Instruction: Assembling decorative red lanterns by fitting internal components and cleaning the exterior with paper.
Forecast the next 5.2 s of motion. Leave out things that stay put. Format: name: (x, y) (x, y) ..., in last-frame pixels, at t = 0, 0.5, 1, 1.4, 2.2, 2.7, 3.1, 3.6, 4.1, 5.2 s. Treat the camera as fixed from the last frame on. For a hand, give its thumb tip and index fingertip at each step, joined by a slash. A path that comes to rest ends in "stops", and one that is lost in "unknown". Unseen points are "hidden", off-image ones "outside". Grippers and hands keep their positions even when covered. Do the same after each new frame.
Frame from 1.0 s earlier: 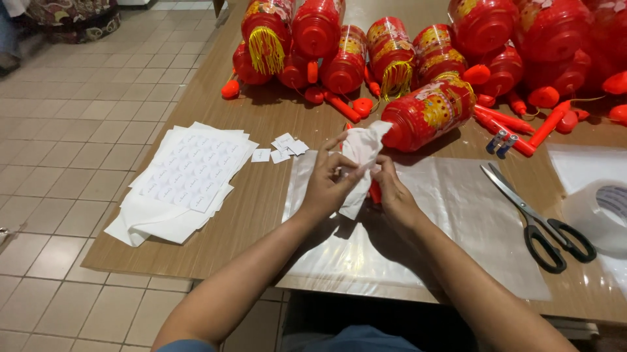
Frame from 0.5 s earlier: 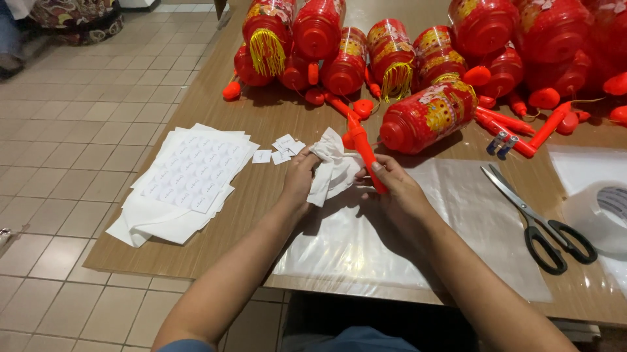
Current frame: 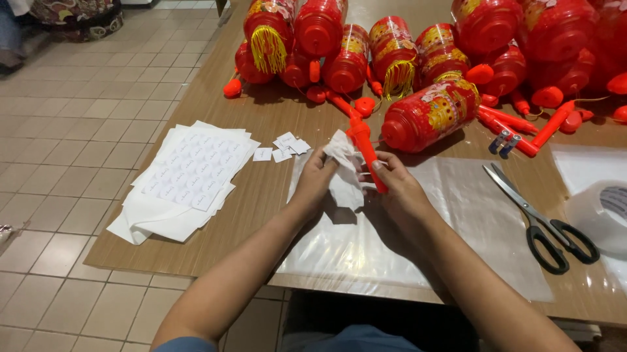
white tissue paper: (344, 168) (347, 174) (354, 195) (352, 169) (347, 171) (325, 152) (335, 147) (360, 170) (349, 164) (359, 176)
red plastic lantern handle stick: (367, 154) (359, 152) (386, 163) (385, 159) (399, 184) (409, 232) (404, 248) stops
red decorated lantern: (430, 115) (430, 115) (430, 115) (430, 115) (430, 115) (430, 115) (436, 122) (416, 132) (402, 130) (421, 129)
small red heart-shaped ornament: (353, 136) (369, 138) hidden hidden (395, 155) (376, 172) (377, 175) (368, 181) (358, 187) (365, 171)
left hand: (344, 160)/(344, 147) (351, 173)/(359, 148) (362, 176)/(365, 181) (354, 170)/(352, 170) (350, 171)/(354, 165) (322, 147)/(329, 144) (334, 152)/(339, 150) (355, 176)/(358, 141) (356, 171)/(340, 185) (367, 185)/(366, 153)
right hand: (373, 161)/(368, 154) (349, 191)/(359, 196) (404, 141)/(395, 152) (404, 139)/(394, 154) (408, 150)/(401, 161) (366, 214)/(376, 220) (374, 174)/(383, 174) (365, 184)/(352, 165) (355, 190)/(349, 170) (364, 169)/(359, 161)

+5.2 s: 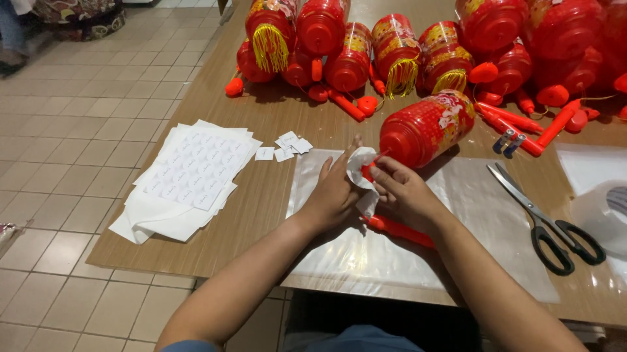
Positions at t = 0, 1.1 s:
red decorated lantern: (426, 129) (383, 122)
left hand: (370, 185)/(369, 153) (367, 174)/(356, 192)
right hand: (367, 169)/(362, 161) (362, 193)/(366, 173)

